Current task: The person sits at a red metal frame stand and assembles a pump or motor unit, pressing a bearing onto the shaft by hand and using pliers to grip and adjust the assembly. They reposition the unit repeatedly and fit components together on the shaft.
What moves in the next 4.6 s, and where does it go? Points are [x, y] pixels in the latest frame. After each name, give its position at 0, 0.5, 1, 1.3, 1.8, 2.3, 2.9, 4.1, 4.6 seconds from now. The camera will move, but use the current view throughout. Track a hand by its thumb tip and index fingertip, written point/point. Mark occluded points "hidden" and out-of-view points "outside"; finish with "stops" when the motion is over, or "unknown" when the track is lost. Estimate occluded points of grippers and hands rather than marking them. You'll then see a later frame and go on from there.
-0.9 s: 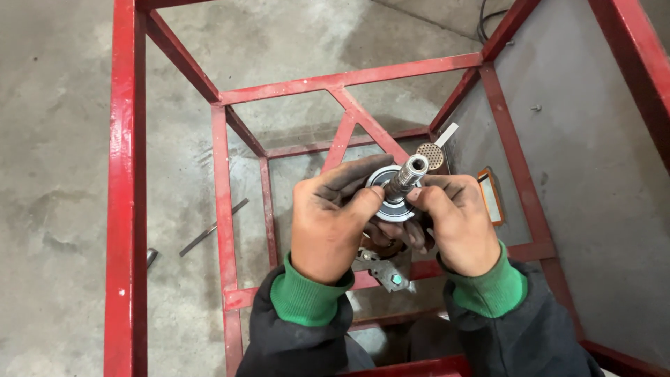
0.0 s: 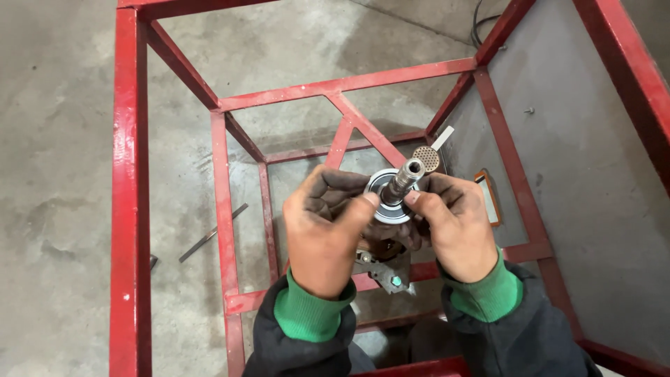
steel shaft with ball bearing: [395, 192] [398, 195] [398, 196] [394, 199] [397, 197] [396, 197] [394, 200] [397, 206] [394, 205]
left hand: [371, 196]/[366, 183] [373, 197]/[385, 173] [376, 198]/[389, 174] [374, 201]/[387, 177] [378, 209]/[389, 178] [383, 211]/[389, 174] [379, 207]/[383, 183] [382, 216]/[399, 179] [380, 213]/[398, 182]
right hand: [414, 193]/[401, 202] [414, 199]/[405, 207] [418, 201]/[403, 197] [414, 202]/[401, 200] [414, 202]/[405, 198] [412, 202]/[400, 190] [410, 205]/[401, 196] [415, 209]/[389, 210] [410, 206]/[389, 208]

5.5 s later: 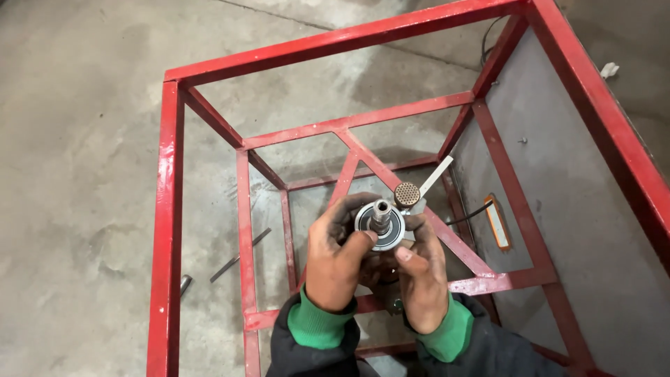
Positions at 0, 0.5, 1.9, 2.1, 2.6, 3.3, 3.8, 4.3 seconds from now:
steel shaft with ball bearing: [380, 223] [380, 224] [384, 225] [385, 225] [384, 226] [391, 227] [384, 229] [391, 237]
left hand: [368, 236]/[378, 203] [370, 236]/[381, 203] [385, 239]/[379, 207] [390, 236]/[377, 205] [398, 237]/[383, 205] [397, 236]/[391, 204] [405, 233]/[387, 207] [399, 218]/[385, 190]
right hand: [403, 249]/[393, 224] [404, 237]/[377, 220] [406, 245]/[376, 225] [403, 244]/[375, 226] [398, 240]/[384, 237] [411, 254]/[407, 222] [394, 258]/[399, 228] [399, 264]/[403, 222]

